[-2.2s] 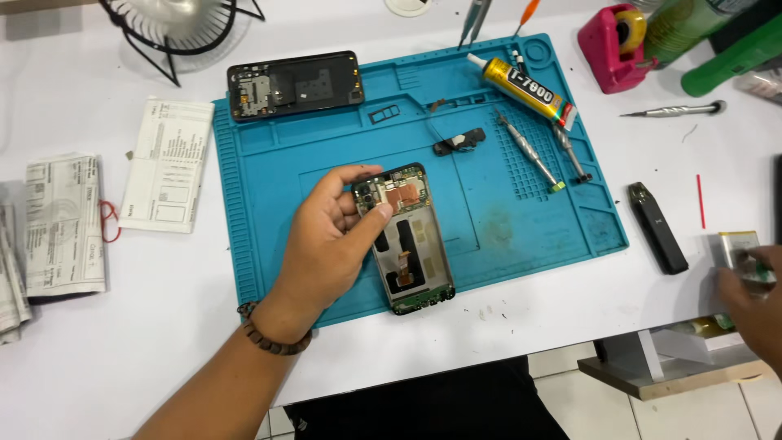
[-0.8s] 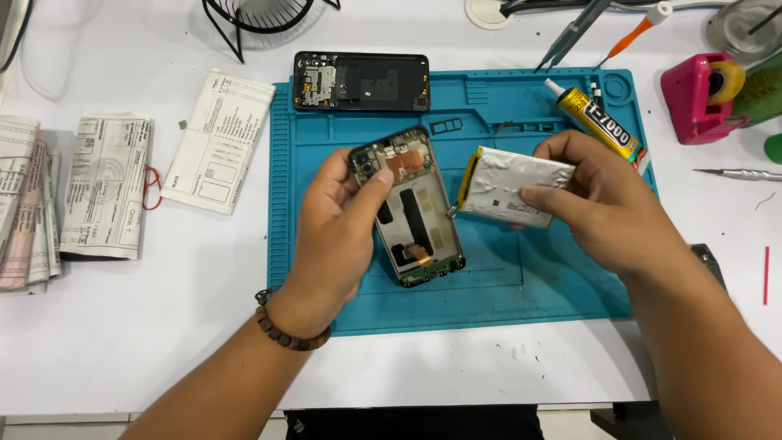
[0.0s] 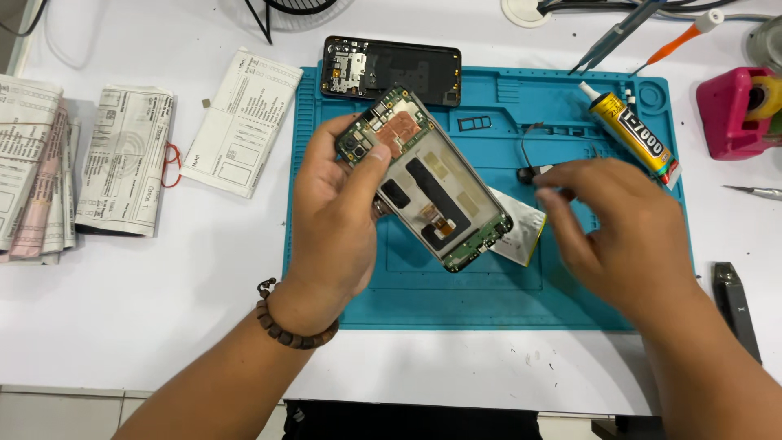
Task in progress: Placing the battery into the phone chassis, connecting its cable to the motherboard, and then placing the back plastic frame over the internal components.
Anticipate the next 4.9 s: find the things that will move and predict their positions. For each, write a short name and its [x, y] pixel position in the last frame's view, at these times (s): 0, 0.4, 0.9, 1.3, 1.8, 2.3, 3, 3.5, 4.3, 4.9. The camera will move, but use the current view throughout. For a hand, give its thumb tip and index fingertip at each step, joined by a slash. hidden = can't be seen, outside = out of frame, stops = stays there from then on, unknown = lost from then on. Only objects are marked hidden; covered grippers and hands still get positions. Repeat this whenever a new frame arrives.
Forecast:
open phone chassis with motherboard: [423, 181] [465, 207] [465, 201] [466, 203] [466, 203] [466, 204] [467, 203] [425, 186] [449, 216] [443, 225]
silver phone battery: [518, 229] [518, 229] [518, 229] [518, 229] [518, 229] [518, 229] [511, 221] [507, 218] [541, 209] [533, 221]
left hand: [379, 148]/[370, 120] [425, 189]/[431, 153] [439, 208]/[436, 140] [440, 211]/[437, 142] [443, 205]/[438, 142] [440, 209]/[439, 144] [442, 213]/[437, 144] [405, 168]/[379, 108] [437, 193]/[428, 142] [433, 197]/[410, 149]
right hand: [544, 190]/[540, 181] [457, 281]/[467, 219] [457, 271]/[462, 207] [457, 269]/[459, 205] [458, 268]/[462, 204] [456, 266]/[459, 205] [458, 263]/[456, 207] [504, 258]/[512, 186] [549, 254]/[535, 181] [559, 238]/[502, 214]

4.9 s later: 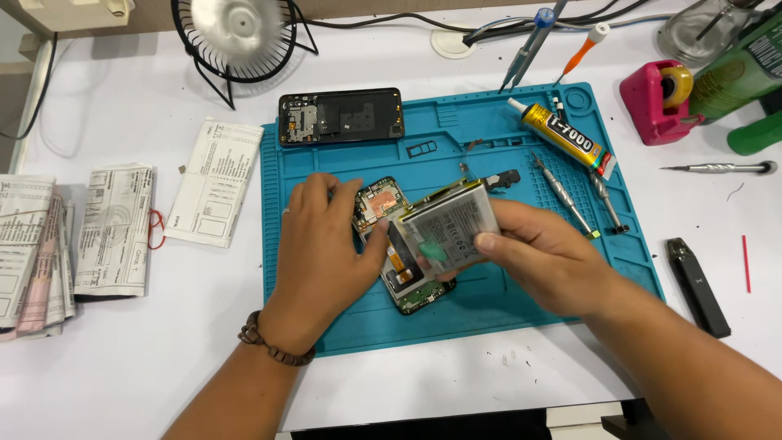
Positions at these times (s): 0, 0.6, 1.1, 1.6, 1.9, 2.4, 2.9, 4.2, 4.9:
silver phone battery: [450, 230] [432, 247] [431, 249] [432, 259] [431, 249] [443, 250] [439, 252] [433, 250] [433, 259]
left hand: [383, 221]/[359, 182] [391, 235]/[405, 227] [398, 242]/[409, 238] [406, 258]/[410, 257] [396, 249]/[391, 238] [410, 249]/[401, 238] [399, 237]/[392, 203] [391, 228]/[407, 230] [397, 231]/[399, 245]
right hand: [479, 241]/[435, 227] [449, 258]/[432, 257] [451, 252]/[434, 242] [463, 245]/[439, 242] [456, 252]/[434, 241] [454, 256]/[433, 245] [455, 259]/[432, 242] [453, 259]/[434, 246] [449, 269]/[428, 253]

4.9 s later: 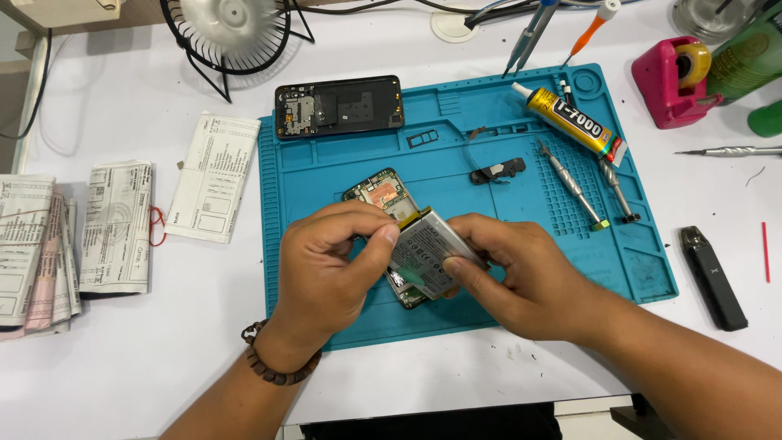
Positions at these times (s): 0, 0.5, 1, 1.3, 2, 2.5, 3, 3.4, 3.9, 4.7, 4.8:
open phone chassis with motherboard: [396, 220] [396, 220] [403, 239] [403, 241] [415, 245] [419, 237] [422, 231] [424, 233] [423, 232] [430, 220] [429, 222]
silver phone battery: [431, 254] [434, 248] [454, 214] [453, 217] [431, 255] [432, 252] [432, 248] [434, 249] [433, 251] [434, 243] [434, 244]
left hand: [393, 226]/[396, 241] [394, 225]/[397, 229] [386, 228]/[358, 166] [386, 230]/[363, 173] [372, 213]/[388, 179] [370, 213]/[386, 166] [412, 244]/[397, 164] [411, 245]/[398, 163] [413, 246]/[388, 156] [421, 249]/[428, 207] [421, 249]/[426, 207]
right hand: [447, 265]/[426, 248] [452, 257]/[431, 241] [472, 220]/[461, 192] [457, 230]/[453, 192] [453, 253]/[434, 235] [459, 250]/[448, 224] [453, 249]/[462, 227] [451, 249]/[467, 235] [447, 248]/[445, 243] [458, 238]/[477, 241] [458, 239]/[477, 242]

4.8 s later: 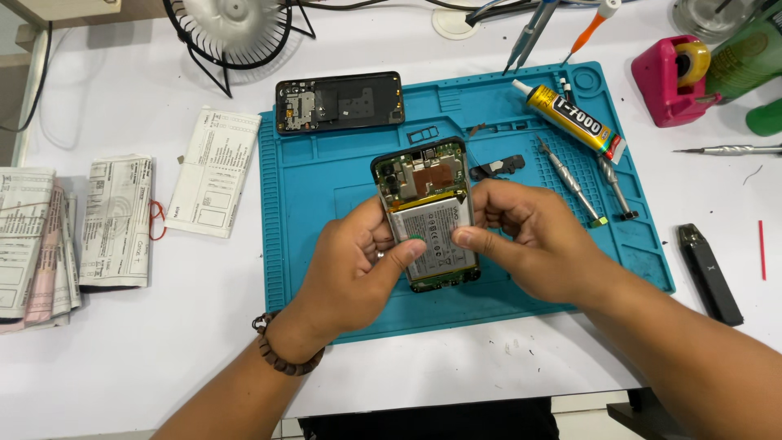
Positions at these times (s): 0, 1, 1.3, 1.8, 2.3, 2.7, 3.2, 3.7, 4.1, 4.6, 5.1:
open phone chassis with motherboard: [428, 216] [447, 237] [447, 236] [452, 236] [455, 239] [453, 238] [450, 237] [456, 242] [459, 243] [471, 262] [477, 273]
silver phone battery: [433, 238] [449, 258] [449, 257] [452, 260] [454, 263] [452, 262] [449, 264] [441, 264] hidden hidden hidden
left hand: [420, 243]/[425, 201] [439, 265]/[439, 234] [437, 268]/[437, 238] [439, 269]/[441, 236] [443, 275]/[443, 243] [442, 275]/[441, 238] [438, 274]/[437, 230] [434, 277]/[439, 238] [432, 276]/[440, 236] [418, 279]/[442, 245] [410, 284]/[442, 249]
right hand: [456, 234]/[475, 237] [473, 228]/[454, 214] [475, 225]/[459, 217] [475, 227]/[460, 219] [476, 225]/[456, 224] [477, 229]/[455, 222] [470, 229]/[450, 225] [471, 245]/[463, 237] [468, 247]/[459, 239] [475, 257]/[460, 243] [483, 258]/[466, 252]

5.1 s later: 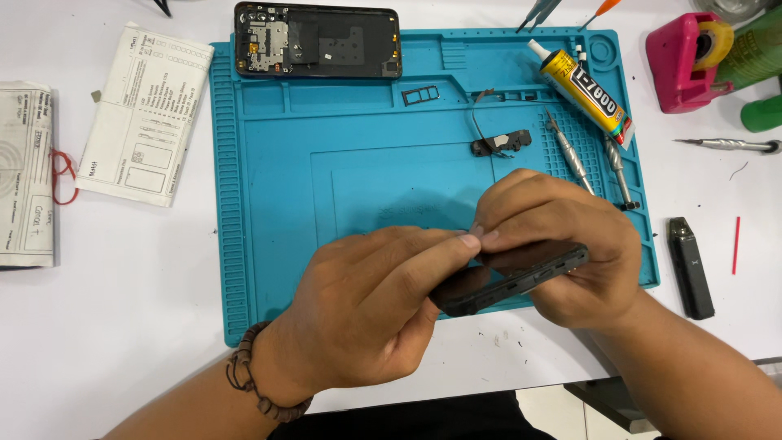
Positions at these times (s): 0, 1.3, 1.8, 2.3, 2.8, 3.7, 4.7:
open phone chassis with motherboard: [507, 276] [502, 275] [448, 219] [444, 200] [444, 200] [445, 169] [423, 190]
silver phone battery: hidden hidden [454, 245] [451, 228] [451, 228] [447, 193] [438, 210]
left hand: [416, 282]/[470, 246] [414, 282]/[462, 246] [439, 248]/[436, 210] [432, 220]/[442, 181] [430, 224]/[444, 183] [450, 214]/[452, 201] [393, 198]/[392, 156]
right hand: [515, 259]/[490, 247] [501, 254]/[485, 250] [476, 245]/[455, 194] [482, 218]/[448, 205] [480, 209]/[442, 203] [468, 204]/[456, 217] [476, 218]/[445, 207]

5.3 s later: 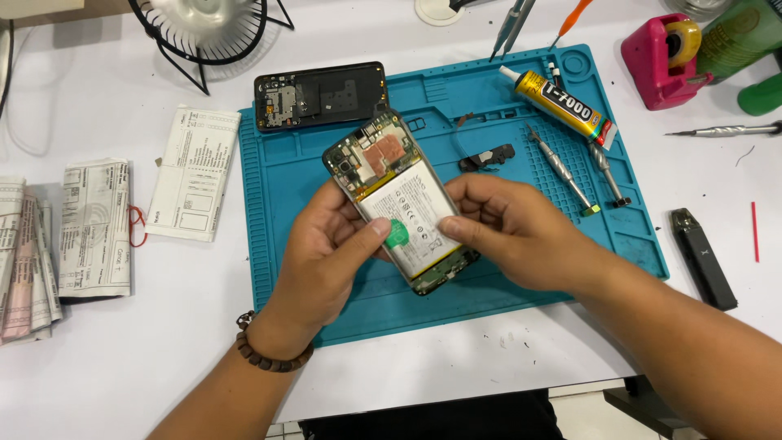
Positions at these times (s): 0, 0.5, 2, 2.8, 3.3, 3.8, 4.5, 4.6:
open phone chassis with motherboard: [401, 203] [445, 243] [431, 236] [446, 246] [456, 252] [311, 194] [358, 211] [360, 213]
silver phone battery: [412, 220] [454, 267] [440, 255] [452, 261] [466, 269] [319, 208] [362, 226] [364, 228]
orange flex ribbon cable: [456, 131] [456, 131] [456, 131] [456, 131] [456, 131] [456, 131] [466, 118] [456, 133]
left hand: [384, 224]/[385, 178] [443, 263]/[449, 227] [430, 253]/[434, 201] [443, 263]/[453, 209] [452, 263]/[463, 215] [276, 178]/[287, 138] [285, 178]/[369, 154] [294, 183]/[372, 155]
right hand: [443, 225]/[431, 219] [441, 240]/[448, 215] [465, 212]/[455, 190] [502, 205]/[454, 173] [522, 216]/[476, 159] [494, 155]/[488, 131] [509, 140]/[499, 123] [509, 137]/[495, 110]

